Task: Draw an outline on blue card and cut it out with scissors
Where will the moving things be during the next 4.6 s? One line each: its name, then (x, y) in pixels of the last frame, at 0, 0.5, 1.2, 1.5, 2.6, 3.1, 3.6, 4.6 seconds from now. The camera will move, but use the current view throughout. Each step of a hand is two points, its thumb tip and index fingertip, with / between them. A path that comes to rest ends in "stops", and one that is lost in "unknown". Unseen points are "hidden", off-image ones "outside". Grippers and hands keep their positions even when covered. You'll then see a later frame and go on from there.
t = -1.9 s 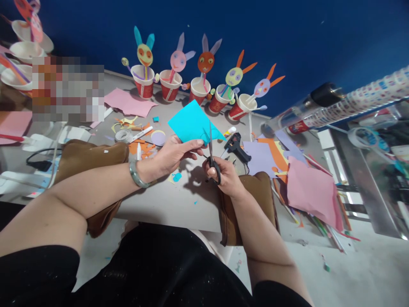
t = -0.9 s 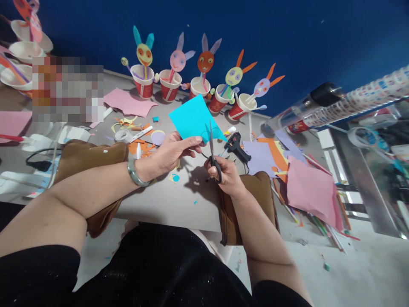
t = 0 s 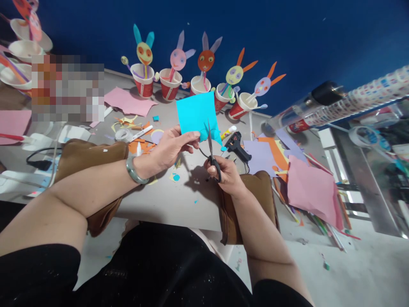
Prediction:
blue card sheet: (197, 116) (194, 120) (197, 119) (199, 120) (199, 122) (198, 123) (202, 121) (207, 121)
left hand: (203, 133)/(196, 138) (207, 137)/(196, 143) (202, 137)/(196, 141) (204, 138)/(197, 143) (204, 139)/(197, 144) (207, 145)/(198, 150) (205, 142)/(198, 147) (206, 139)/(193, 141)

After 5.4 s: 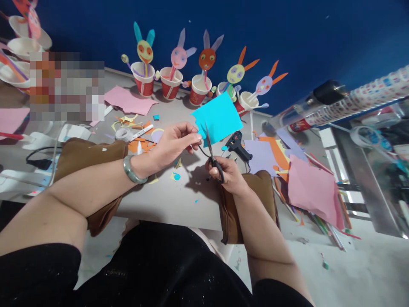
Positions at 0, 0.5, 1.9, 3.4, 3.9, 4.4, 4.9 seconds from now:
blue card sheet: (218, 119) (221, 120) (223, 136) (208, 135) stops
left hand: (208, 135)/(194, 137) (210, 139)/(198, 139) (204, 129)/(194, 133) (200, 127)/(191, 130) (203, 131)/(193, 134) (202, 132)/(194, 135) (200, 129)/(192, 132)

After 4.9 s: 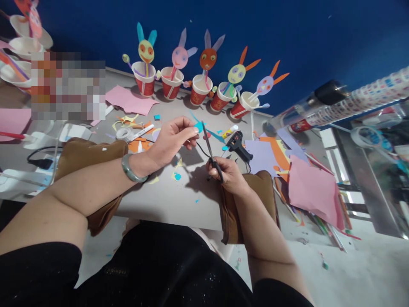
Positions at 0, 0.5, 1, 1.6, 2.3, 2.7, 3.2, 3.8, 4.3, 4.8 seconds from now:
black-handled scissors: (212, 157) (210, 157) (210, 158) (211, 159) (211, 158) (211, 158) (211, 157) (212, 157) (244, 144) (216, 155)
blue card sheet: (212, 134) (206, 123) (199, 129) (212, 138) (216, 148) (215, 148) (215, 150) (214, 149) (193, 177) (204, 160)
small blue card cut-out: hidden hidden hidden hidden hidden hidden hidden (199, 131) (197, 137) (196, 141)
left hand: (201, 129)/(193, 131) (202, 131)/(193, 133) (197, 133)/(192, 132) (199, 134)/(192, 134) (203, 140)/(196, 140) (203, 140)/(196, 140) (202, 138)/(195, 139) (200, 137)/(195, 138) (189, 168)/(190, 169) (196, 143)/(195, 143)
right hand: (206, 169)/(211, 174) (203, 172)/(212, 175) (204, 173)/(213, 176) (215, 179)/(217, 180) (213, 177)/(215, 178) (212, 175)/(214, 178) (213, 176)/(216, 178) (212, 173)/(215, 178) (223, 158)/(226, 162) (208, 162)/(219, 163)

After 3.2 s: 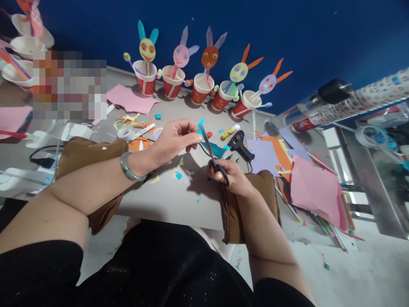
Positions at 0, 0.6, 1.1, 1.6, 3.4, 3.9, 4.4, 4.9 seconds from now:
black-handled scissors: (212, 157) (213, 157) (245, 143) (217, 155) (292, 141) (291, 139) (291, 139) (271, 145)
blue card sheet: (217, 149) (216, 148) (194, 176) (205, 159) (250, 138) (250, 139) (247, 142) (229, 164)
small blue card cut-out: hidden (200, 131) (198, 136) (197, 140) hidden (175, 145) (175, 145) hidden
left hand: (203, 137)/(197, 139) (202, 137)/(196, 137) (190, 168)/(191, 168) (197, 143)/(196, 143) (195, 158)/(195, 160) (174, 168)/(194, 170) (176, 173)/(186, 183) (200, 169)/(203, 160)
right hand: (215, 176)/(217, 177) (213, 173)/(216, 178) (224, 158)/(227, 161) (209, 162)/(220, 163) (270, 138)/(261, 140) (269, 137)/(266, 143) (266, 138)/(261, 141) (242, 158)/(248, 156)

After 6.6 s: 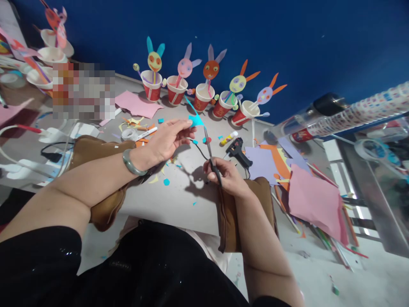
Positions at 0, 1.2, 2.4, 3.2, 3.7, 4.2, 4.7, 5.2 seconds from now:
blue card sheet: (194, 116) (207, 136) (209, 130) (203, 119) (204, 126) (205, 126) (204, 119) (200, 121)
left hand: (195, 120)/(192, 125) (207, 142)/(194, 142) (202, 135)/(193, 132) (206, 137)/(192, 139) stops

